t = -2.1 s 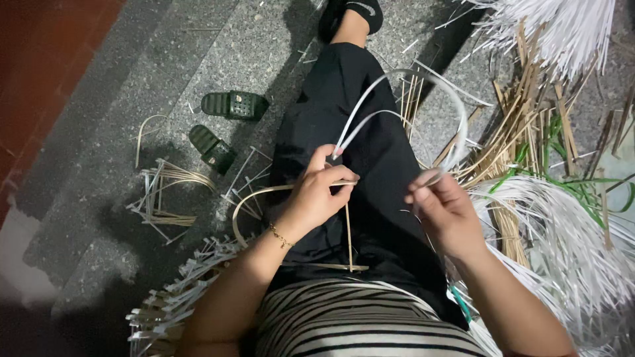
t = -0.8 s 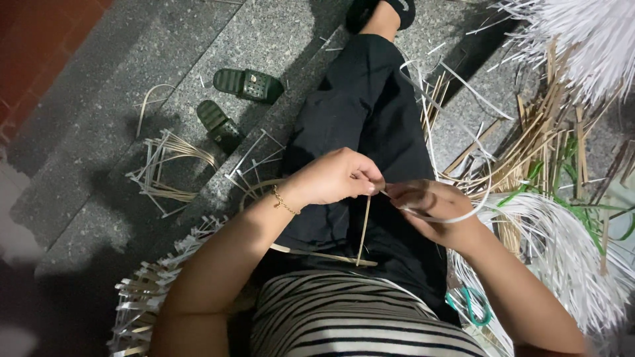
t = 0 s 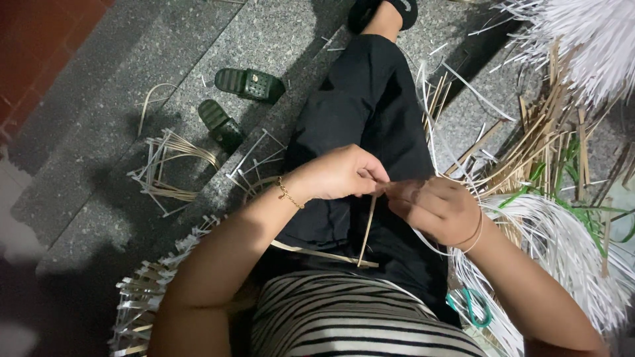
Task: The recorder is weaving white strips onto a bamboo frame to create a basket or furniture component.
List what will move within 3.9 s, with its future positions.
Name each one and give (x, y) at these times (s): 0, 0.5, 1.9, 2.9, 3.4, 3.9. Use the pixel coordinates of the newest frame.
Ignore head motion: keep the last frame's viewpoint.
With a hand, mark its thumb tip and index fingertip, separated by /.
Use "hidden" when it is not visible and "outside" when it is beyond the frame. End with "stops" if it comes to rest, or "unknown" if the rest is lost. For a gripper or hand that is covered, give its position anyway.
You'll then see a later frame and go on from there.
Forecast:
curved bamboo frame with crossbar: (368, 226) (369, 228) (366, 232) (370, 238) (351, 224) (362, 230)
long white strip: (474, 220) (449, 256) (380, 101) (439, 188) (367, 101) (381, 113)
left hand: (380, 190)/(385, 188) (379, 193)/(389, 190) (382, 203)/(374, 195) (386, 216)/(380, 208) (353, 187)/(357, 185) (368, 197)/(371, 191)
right hand: (395, 209)/(395, 206) (401, 216)/(400, 210) (390, 207)/(396, 203) (373, 171)/(391, 175) (375, 183)/(376, 183) (375, 215)/(384, 212)

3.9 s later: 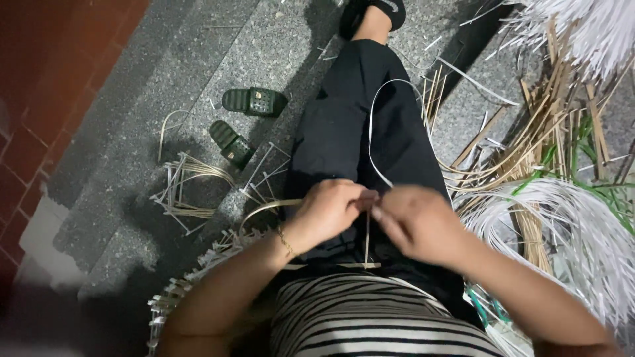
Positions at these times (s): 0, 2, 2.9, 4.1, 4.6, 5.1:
curved bamboo frame with crossbar: (367, 234) (358, 230) (364, 245) (333, 161) (370, 255) (391, 169)
long white strip: (372, 119) hidden (407, 184) (416, 152) (369, 185) (365, 201)
left hand: (370, 201)/(373, 195) (355, 192)/(351, 191) (354, 196)/(354, 191) (313, 137)/(311, 138) (357, 185)/(365, 187) (342, 165)/(338, 162)

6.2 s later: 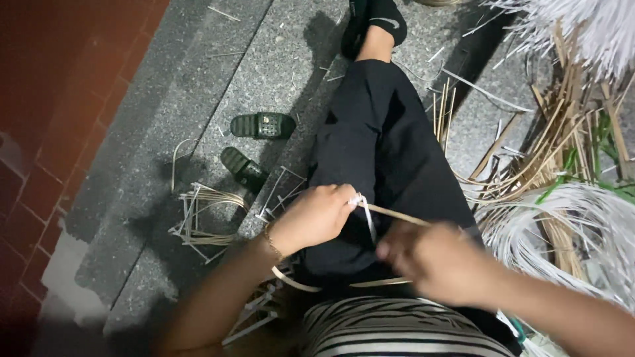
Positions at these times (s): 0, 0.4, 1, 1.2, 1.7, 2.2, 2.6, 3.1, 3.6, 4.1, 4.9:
curved bamboo frame with crossbar: (402, 216) (423, 262) (415, 245) (425, 271) (421, 272) (424, 260) (409, 222) (379, 177) (419, 287) (423, 257) (403, 247)
long white strip: (371, 226) (368, 217) (476, 269) (386, 195) (384, 233) (368, 239) (370, 237) (443, 232) (375, 235) (383, 219) (385, 216)
left hand: (354, 209)/(346, 207) (364, 221)/(363, 216) (365, 220)/(363, 215) (370, 233)/(367, 230) (371, 238)/(373, 235) (369, 222)/(365, 222) (360, 212)/(363, 209) (342, 191)/(334, 192) (374, 259)/(376, 247) (374, 238)/(372, 234) (369, 247)/(363, 237)
right hand: (393, 252)/(390, 257) (374, 221)/(369, 222) (367, 255)/(359, 262) (405, 181)/(401, 173) (390, 225)/(393, 227) (374, 249)/(367, 258) (387, 279)/(382, 274) (559, 286)/(544, 266) (383, 236)/(373, 239) (387, 219)/(382, 226) (403, 214)/(397, 213)

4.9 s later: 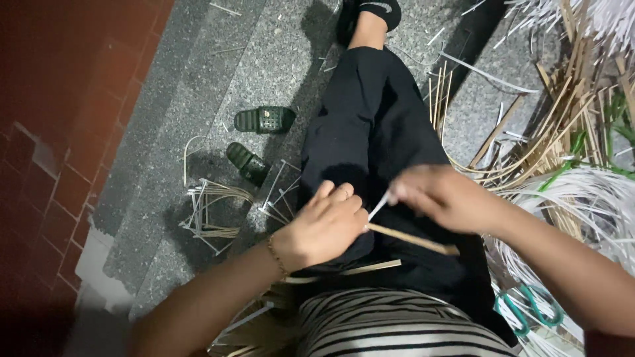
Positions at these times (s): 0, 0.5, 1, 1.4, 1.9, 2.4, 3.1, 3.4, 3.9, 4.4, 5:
curved bamboo frame with crossbar: (399, 235) (393, 231) (396, 239) (400, 249) (393, 250) (378, 232) (389, 248) (374, 223) (390, 275) (380, 249) (372, 231)
long white strip: (380, 204) (378, 203) (375, 205) (374, 209) (442, 246) (369, 212) (442, 279) (364, 243) (439, 258) (375, 215) (367, 246)
left hand: (365, 237)/(358, 228) (366, 235)/(358, 228) (366, 243)/(360, 232) (367, 244)/(362, 241) (364, 241)/(358, 237) (359, 235)/(348, 233) (363, 241)/(352, 240) (356, 221)/(346, 223) (373, 265)/(370, 254) (362, 248)/(357, 243) (361, 233)/(349, 233)
right hand: (397, 202)/(393, 201) (393, 198)/(388, 200) (389, 205)/(389, 199) (383, 224)/(376, 223) (383, 209)/(379, 211) (388, 214)/(385, 215) (376, 246)/(366, 244) (386, 265)/(374, 255) (380, 244)/(375, 246) (389, 213)/(383, 217) (386, 270)/(378, 268)

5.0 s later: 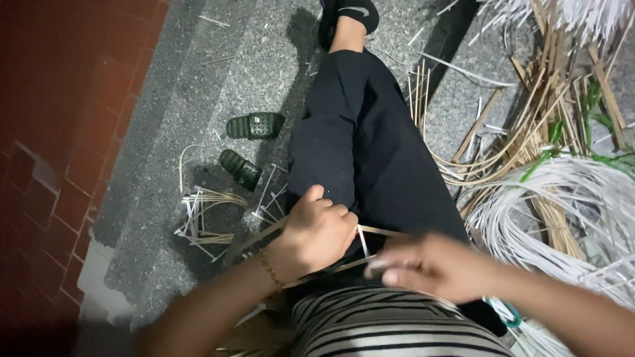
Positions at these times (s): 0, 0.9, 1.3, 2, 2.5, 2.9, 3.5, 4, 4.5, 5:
curved bamboo frame with crossbar: (367, 229) (380, 270) (374, 245) (365, 229) (369, 241) (367, 236) (367, 249) (365, 229) (293, 228) (288, 227)
long white strip: (363, 245) (430, 261) (453, 293) (365, 253) (368, 256) (368, 258) (375, 229) (368, 251) (371, 256) (373, 231)
left hand: (357, 232)/(345, 233) (369, 264)/(356, 259) (366, 242)/(357, 243) (358, 235)/(351, 238) (363, 242)/(355, 239) (362, 237)/(353, 235) (369, 262)/(357, 252) (360, 236)/(354, 237) (372, 256)/(366, 252) (370, 260)/(364, 253)
right hand: (383, 268)/(376, 266) (378, 237)/(385, 248) (381, 252)/(381, 256) (384, 278)/(371, 280) (378, 265)/(369, 267) (379, 289)/(370, 292) (388, 218)/(381, 215) (389, 271)/(384, 278) (379, 265)/(375, 272) (385, 232)/(384, 237)

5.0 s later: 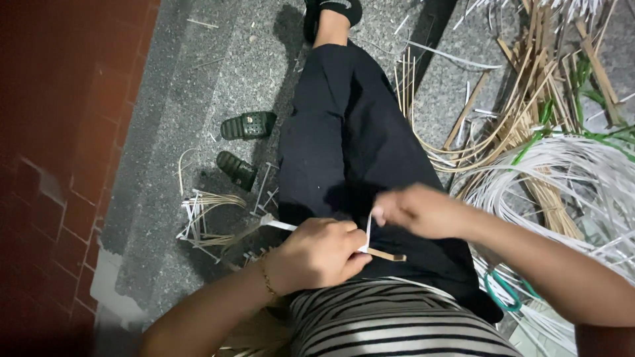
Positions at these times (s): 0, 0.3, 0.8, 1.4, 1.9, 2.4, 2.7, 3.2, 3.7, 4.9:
curved bamboo frame with crossbar: (284, 226) (285, 227) (286, 223) (292, 229) (285, 225) (290, 224) (291, 224) (290, 218) (290, 212) (273, 184)
long white strip: (369, 226) (365, 249) (372, 243) (384, 246) (372, 248) (377, 226) (375, 248) (437, 185) (375, 234) (317, 110)
left hand: (366, 255)/(360, 249) (363, 249)/(359, 246) (369, 263)/(365, 255) (375, 262)/(359, 259) (369, 242)/(365, 236) (370, 253)/(368, 249) (370, 245)/(366, 243) (375, 256)/(372, 248) (367, 225)/(362, 222) (335, 181)/(339, 180)
right hand: (381, 227)/(381, 232) (377, 259)/(387, 263) (384, 243)/(370, 241) (381, 229)/(387, 251) (386, 263)/(384, 268) (389, 239)/(387, 242) (384, 261)/(376, 265) (389, 243)/(378, 237) (394, 252)/(388, 252) (358, 197)/(346, 184)

